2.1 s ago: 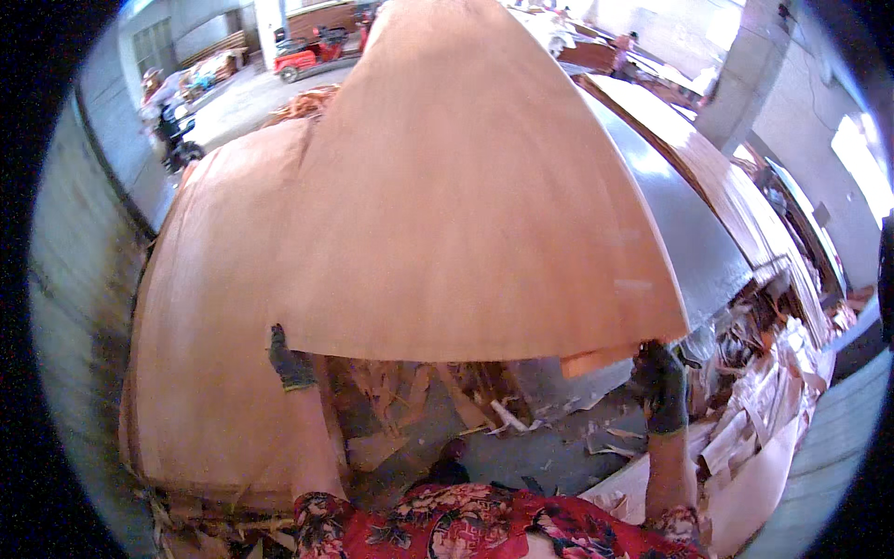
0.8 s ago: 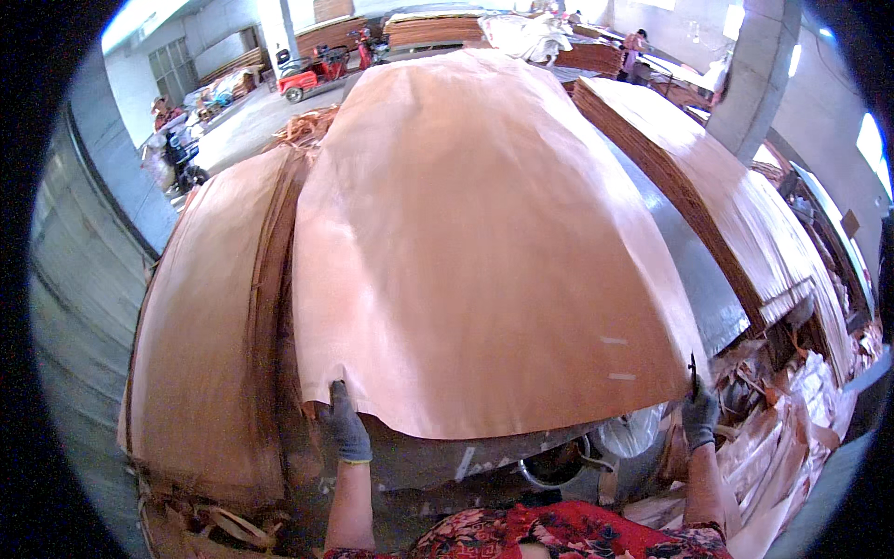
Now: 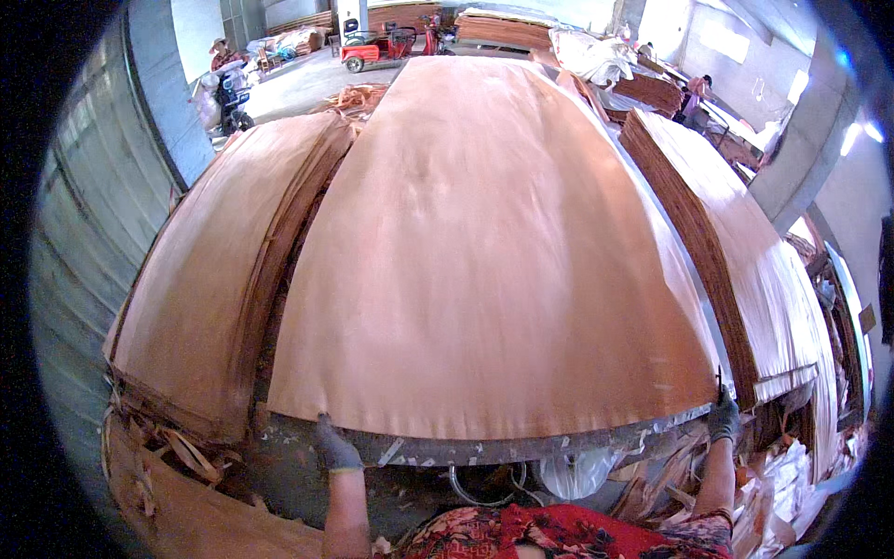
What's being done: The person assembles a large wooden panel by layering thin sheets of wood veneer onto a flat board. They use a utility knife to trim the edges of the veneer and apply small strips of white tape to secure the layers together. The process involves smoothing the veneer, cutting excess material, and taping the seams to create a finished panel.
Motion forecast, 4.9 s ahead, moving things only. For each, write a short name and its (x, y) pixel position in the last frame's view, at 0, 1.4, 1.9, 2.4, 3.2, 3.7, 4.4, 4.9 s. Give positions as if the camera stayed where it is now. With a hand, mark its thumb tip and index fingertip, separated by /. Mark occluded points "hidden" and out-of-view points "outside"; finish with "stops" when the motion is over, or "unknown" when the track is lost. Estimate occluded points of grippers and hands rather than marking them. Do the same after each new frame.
large wood veneer sheet: (482, 231) (537, 318) (533, 319) (539, 273) (537, 241) (534, 248) stops
black utility knife: (719, 383) (710, 390) (711, 390) (713, 398) (750, 424) (775, 342) (681, 406) (652, 415)
long thin wooden stick: hidden hidden hidden hidden (721, 286) (723, 239) (646, 275) (605, 291)
left hand: (318, 409)/(321, 400) (308, 418)/(309, 427) (302, 425)/(306, 434) (308, 428)/(311, 433) (310, 433)/(283, 426) (473, 410)/(448, 381) (464, 411)/(447, 382) (452, 405)/(428, 378)
right hand: (718, 400)/(722, 383) (705, 399)/(709, 390) (706, 401)/(710, 391) (707, 408)/(716, 393) (745, 429)/(748, 425) (774, 352)/(774, 348) (667, 415)/(665, 414) (634, 413)/(632, 417)

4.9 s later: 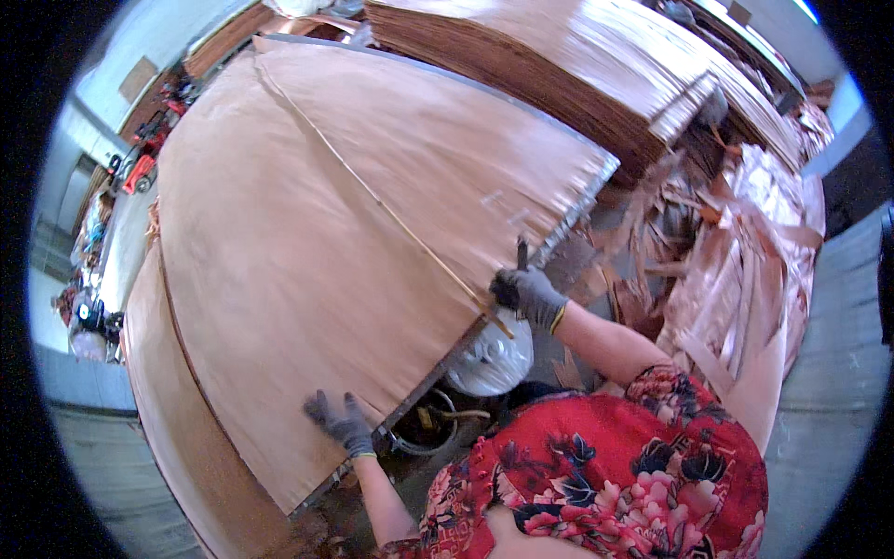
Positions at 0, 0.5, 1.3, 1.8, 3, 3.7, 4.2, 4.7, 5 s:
large wood veneer sheet: (328, 224) (303, 239) (292, 252) (318, 225) (332, 185) stops
black utility knife: (522, 257) (545, 247) (540, 217) (552, 217) (627, 234) (670, 232) (673, 164) (617, 114) (598, 96)
long thin wooden stick: (374, 196) (358, 196) (358, 196) (358, 196) (358, 154) (294, 174) (319, 153) stops
left hand: (347, 395)/(316, 391) (327, 456)/(328, 461) (310, 470)/(314, 473) (304, 481)/(306, 485) (476, 297)/(474, 300) (397, 304)/(369, 312) (525, 199)/(493, 183) (542, 207)/(510, 185) (550, 222)/(510, 205)
right hand: (500, 270)/(502, 276) (544, 240)/(533, 235) (536, 220)/(522, 223) (536, 234)/(547, 237) (622, 244)/(622, 257) (664, 236)/(662, 247) (668, 170)/(667, 174) (617, 117)/(616, 123) (597, 102)/(599, 106)

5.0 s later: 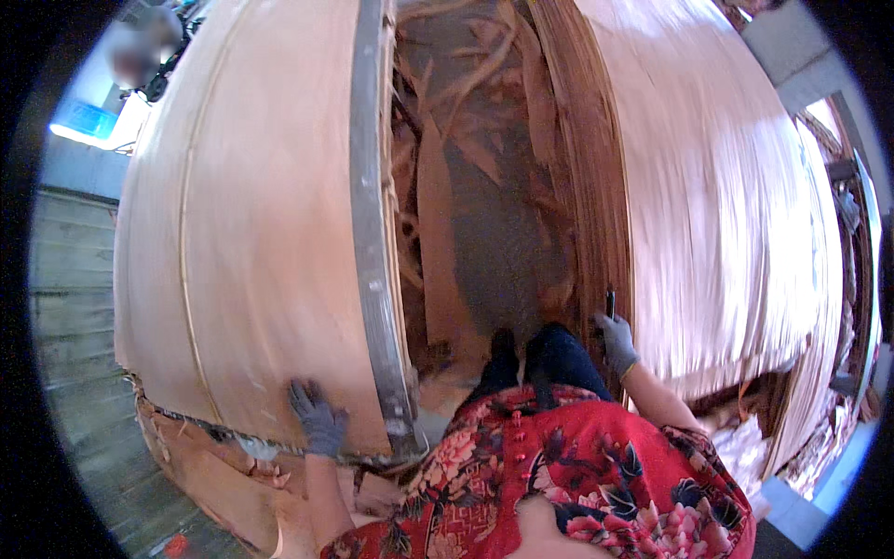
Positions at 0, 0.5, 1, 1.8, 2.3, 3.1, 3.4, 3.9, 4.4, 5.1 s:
black utility knife: (610, 305) (617, 200) (571, 62) outside outside outside outside outside outside outside
left hand: (343, 411)/(309, 379) (318, 368)/(281, 378) (314, 176)/(288, 174) outside outside outside outside outside outside outside
right hand: (597, 313)/(595, 318) (607, 205)/(604, 211) (563, 65)/(564, 72) outside outside outside outside outside outside outside

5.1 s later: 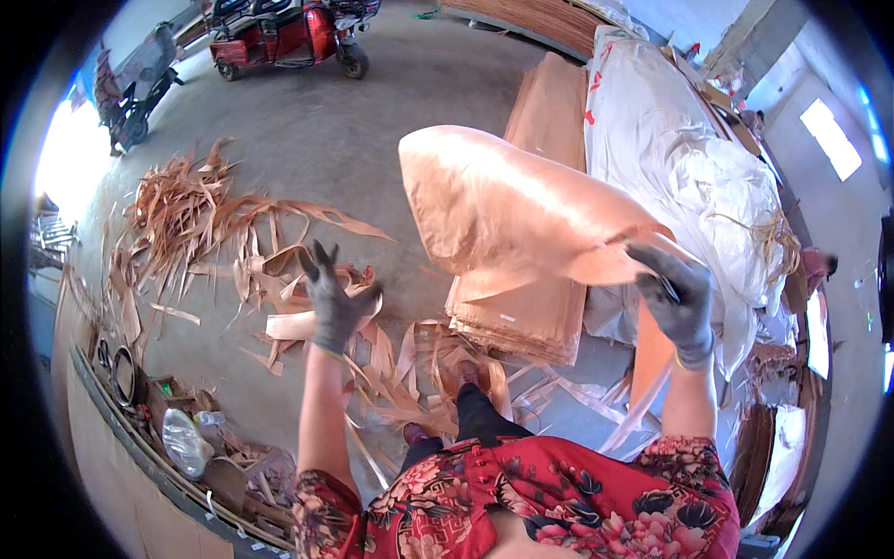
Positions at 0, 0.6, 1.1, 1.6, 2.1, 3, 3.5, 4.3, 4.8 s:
black utility knife: (668, 284) (772, 240) (553, 164) (420, 342) (294, 534) (194, 551) outside outside hidden
narrow wood veneer sheet: (538, 210) (566, 255) (403, 306) (245, 390) outside outside outside outside outside
left hand: (371, 284)/(314, 246) (371, 292)/(377, 289) (253, 400)/(263, 391) (128, 507)/(121, 481) unknown
right hand: (643, 278)/(637, 252) (755, 218)/(746, 203) (540, 162)/(535, 152) (415, 359)/(406, 361) (295, 546)/(289, 544) (192, 554)/(194, 556) outside outside unknown

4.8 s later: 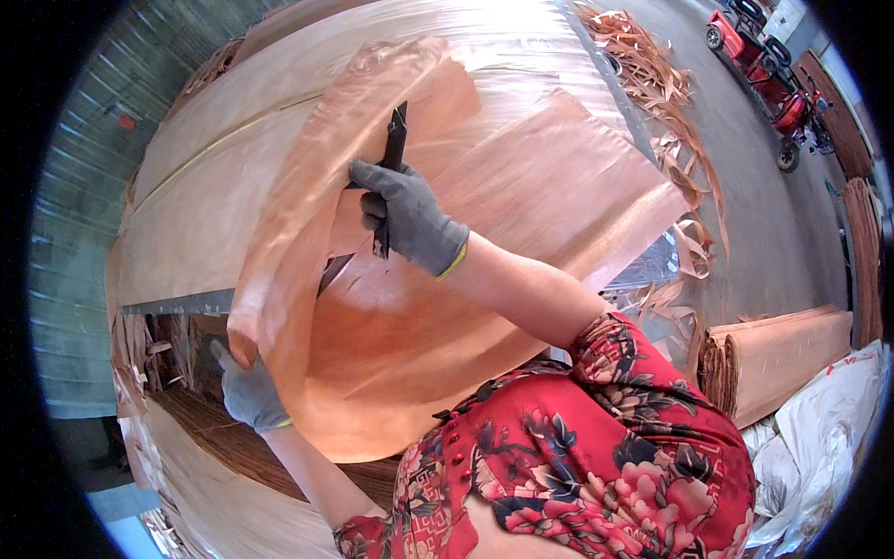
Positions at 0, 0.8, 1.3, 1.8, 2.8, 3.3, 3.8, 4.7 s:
black utility knife: (393, 154) (435, 191) (487, 163) (636, 30) (643, 117) (462, 83) (511, 183) (550, 308)
narrow wood veneer sheet: (405, 300) (358, 365) (342, 354) (320, 218) (388, 211) (402, 189) (431, 199) (435, 219)
left hand: (254, 348)/(214, 344) (216, 482)/(220, 465) (256, 491)/(254, 477) (214, 393)/(212, 370) (196, 288)/(215, 271) (183, 171)/(194, 170) (180, 261)/(177, 255) (243, 299)/(245, 305)
right hand: (356, 167)/(362, 175) (447, 205)/(437, 180) (491, 175)/(501, 168) (624, 44)/(629, 32) (608, 126)/(632, 102) (457, 79)/(458, 60) (505, 177)/(509, 163) (539, 288)/(543, 295)

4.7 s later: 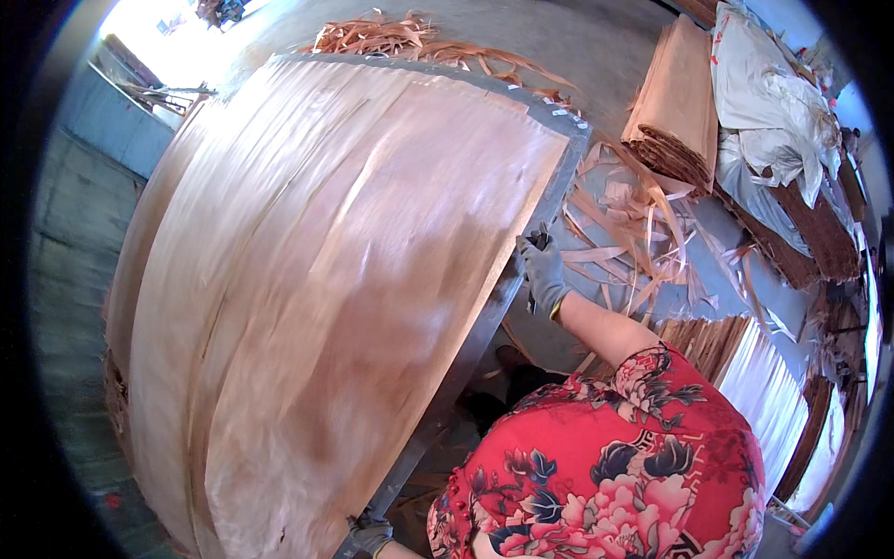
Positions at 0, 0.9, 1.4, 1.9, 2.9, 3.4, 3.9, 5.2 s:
black utility knife: (541, 240) (541, 220) (543, 216) (573, 204) (581, 209) (397, 425) outside (303, 558)
narrow wood veneer sheet: (384, 300) (381, 298) (383, 311) (358, 357) (356, 360) (310, 402) stops
left hand: (352, 510)/(358, 511) (358, 513)/(363, 500) (370, 511)/(370, 500) (382, 487)/(390, 488) (382, 491)/(401, 492) outside outside outside
right hand: (519, 238)/(526, 240) (523, 223)/(531, 234) (535, 219)/(543, 224) (539, 184)/(542, 184) (556, 202)/(556, 192) (362, 424)/(367, 400) outside (307, 555)/(302, 553)

